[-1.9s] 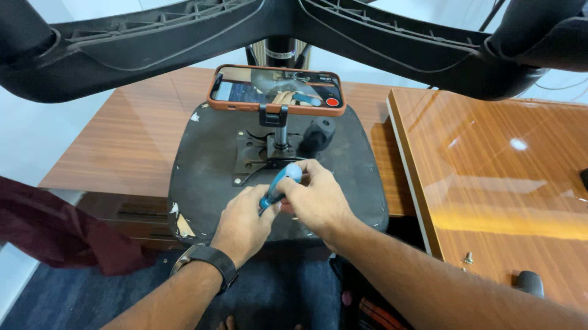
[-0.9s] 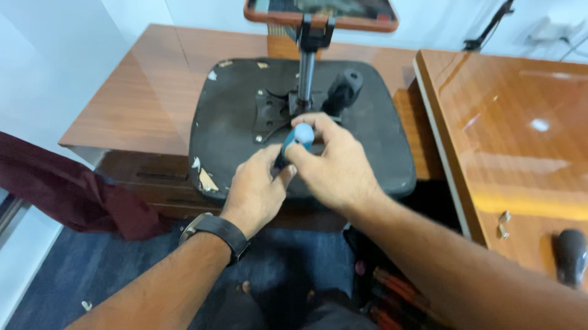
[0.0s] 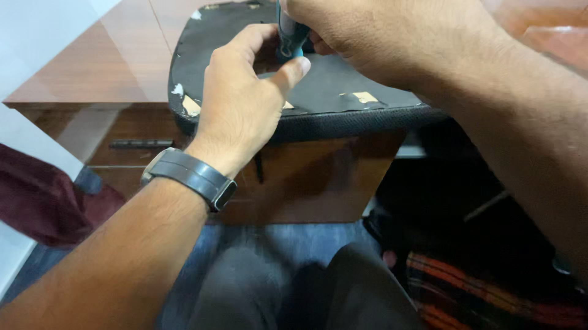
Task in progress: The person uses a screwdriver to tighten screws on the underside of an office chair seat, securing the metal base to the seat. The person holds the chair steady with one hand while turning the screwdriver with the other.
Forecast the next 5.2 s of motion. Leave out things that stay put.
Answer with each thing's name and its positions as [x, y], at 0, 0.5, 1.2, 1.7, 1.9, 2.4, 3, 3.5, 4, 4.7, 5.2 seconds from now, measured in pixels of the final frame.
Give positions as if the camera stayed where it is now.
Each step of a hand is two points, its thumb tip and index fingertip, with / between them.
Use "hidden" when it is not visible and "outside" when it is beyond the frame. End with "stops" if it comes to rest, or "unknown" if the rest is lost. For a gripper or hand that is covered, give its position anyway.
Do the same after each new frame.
teal and grey screwdriver: [291, 35] [296, 56] [294, 30] [292, 30] [293, 29] [304, 54] [315, 57] [325, 73] [339, 105] [391, 69] [357, 81]
left hand: [301, 62]/[293, 39] [312, 81]/[307, 52] [305, 64]/[300, 56] [306, 70]/[303, 51] [308, 70]/[305, 55] [318, 87]/[314, 57] [323, 86]/[325, 62] [313, 121]/[318, 83] [263, 106]/[273, 92] [329, 27]/[330, 50] [343, 47]/[345, 56]
right hand: [312, 22]/[321, 17] [306, 32]/[316, 44] outside outside outside [299, 5]/outside [322, 22]/[321, 13] [321, 100]/[324, 53] [365, 110]/[388, 112] [431, 62]/[402, 99] [380, 81]/[357, 109]

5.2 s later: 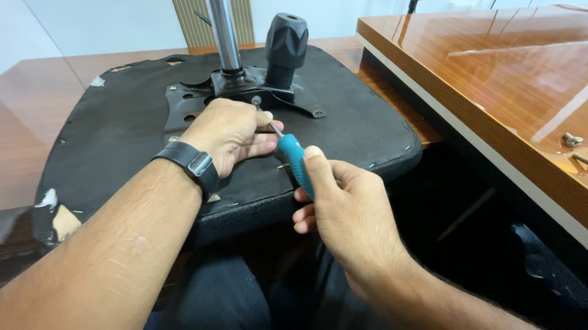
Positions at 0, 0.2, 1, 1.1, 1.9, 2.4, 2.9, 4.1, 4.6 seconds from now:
teal and grey screwdriver: [291, 150] [291, 147] [270, 153] [270, 151] [268, 155] [266, 145] [275, 150] [278, 148] [268, 146]
left hand: [269, 113]/[274, 121] [269, 111]/[274, 115] [265, 117]/[269, 114] [262, 119]/[263, 105] [269, 120]/[273, 126] [264, 125]/[269, 133] [275, 128]/[275, 155] [281, 131]/[280, 144] [273, 125]/[275, 149]
right hand: [313, 154]/[296, 185] [282, 161]/[289, 173] [240, 175]/[278, 177] [241, 174]/[274, 173] [248, 185]/[263, 177] [256, 170]/[279, 172] [293, 152]/[278, 189] [271, 152]/[294, 167] [270, 158]/[285, 191]

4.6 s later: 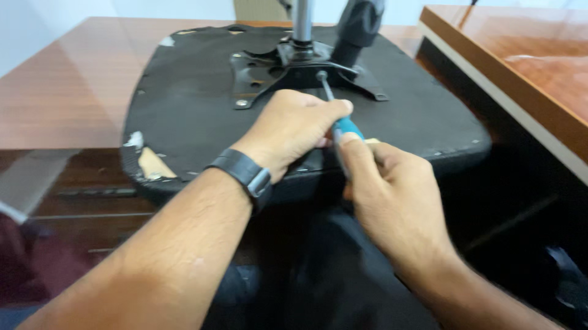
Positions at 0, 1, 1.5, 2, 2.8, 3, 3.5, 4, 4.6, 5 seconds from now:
teal and grey screwdriver: [342, 125] [348, 128] [346, 131] [348, 132] [347, 131] [345, 135] [351, 135] [350, 134] [338, 125] [332, 131]
left hand: [350, 103]/[345, 128] [350, 104]/[347, 131] [351, 108]/[346, 132] [349, 109]/[345, 136] [352, 104]/[341, 138] [348, 110]/[340, 140] [355, 107]/[347, 138] [354, 108]/[348, 135] [339, 102]/[337, 130] [339, 108]/[334, 139]
right hand: [347, 137]/[350, 173] [340, 153]/[367, 148] [334, 159]/[368, 146] [338, 155]/[375, 147] [338, 149]/[359, 148] [361, 141]/[357, 173] [344, 167]/[371, 153] [340, 159]/[368, 148] [316, 141]/[347, 134] [340, 131]/[332, 161]

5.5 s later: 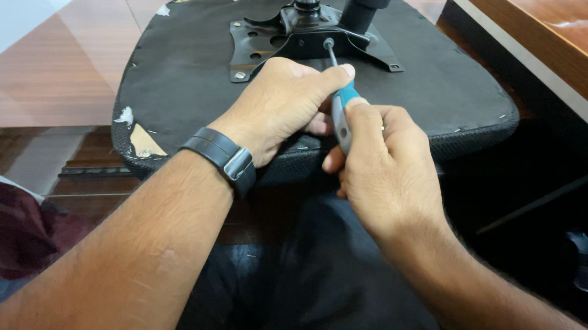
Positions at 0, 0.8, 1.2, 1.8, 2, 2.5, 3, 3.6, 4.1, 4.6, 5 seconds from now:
teal and grey screwdriver: [344, 93] [348, 99] [357, 95] [356, 97] [357, 101] [352, 104] [350, 101] [351, 99] [353, 102] stops
left hand: [347, 69]/[344, 106] [351, 73]/[349, 103] [352, 67]/[350, 102] [356, 68]/[355, 102] [355, 69]/[351, 99] [351, 73]/[351, 99] [351, 73]/[348, 107] [353, 71]/[352, 104] [353, 80]/[343, 115] [353, 77]/[348, 105] [357, 72]/[352, 99]
right hand: [357, 98]/[344, 125] [358, 108]/[356, 137] [364, 107]/[368, 132] [338, 116]/[368, 110] [347, 133]/[374, 132] [331, 140]/[376, 116] [323, 122]/[373, 106] [326, 120]/[375, 107] [329, 115]/[370, 106] [337, 141]/[371, 114] [348, 127]/[377, 106]

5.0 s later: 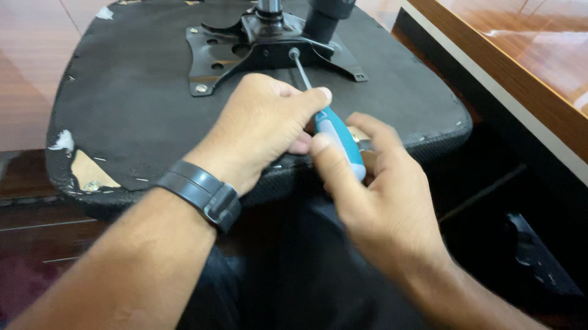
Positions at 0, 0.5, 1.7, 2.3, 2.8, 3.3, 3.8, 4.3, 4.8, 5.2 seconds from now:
teal and grey screwdriver: [326, 121] [324, 118] [306, 105] [289, 106] [294, 114] [312, 111] [320, 117] [318, 107] [320, 110] [316, 119]
left hand: [325, 91]/[322, 115] [321, 87]/[320, 111] [299, 66]/[307, 90] [299, 59]/[303, 88] [295, 77]/[299, 97] [301, 74]/[298, 100] [313, 68]/[311, 106] [313, 64]/[309, 99] [309, 73]/[308, 107] [311, 73]/[310, 111]
right hand: [322, 146]/[346, 122] [310, 157]/[341, 125] [312, 79]/[292, 106] [296, 72]/[292, 102] [297, 84]/[295, 109] [320, 88]/[302, 114] [307, 72]/[290, 107] [320, 74]/[291, 101] [323, 88]/[301, 107] [311, 89]/[290, 112]

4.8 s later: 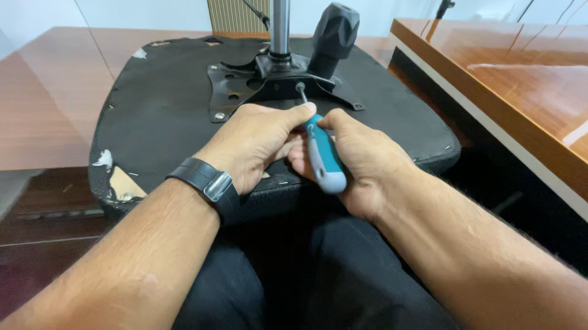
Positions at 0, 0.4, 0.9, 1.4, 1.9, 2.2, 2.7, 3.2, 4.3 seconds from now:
teal and grey screwdriver: [317, 138] [314, 145] [313, 146] [318, 141] [316, 149] [308, 146] [310, 146] [316, 145] [316, 143]
right hand: [319, 120]/[301, 135] [309, 121]/[291, 139] [310, 119]/[302, 143] [310, 120]/[298, 141] [306, 119]/[289, 141] [308, 117]/[291, 143] [309, 122]/[292, 145] [309, 120]/[296, 142] [312, 117]/[296, 140]

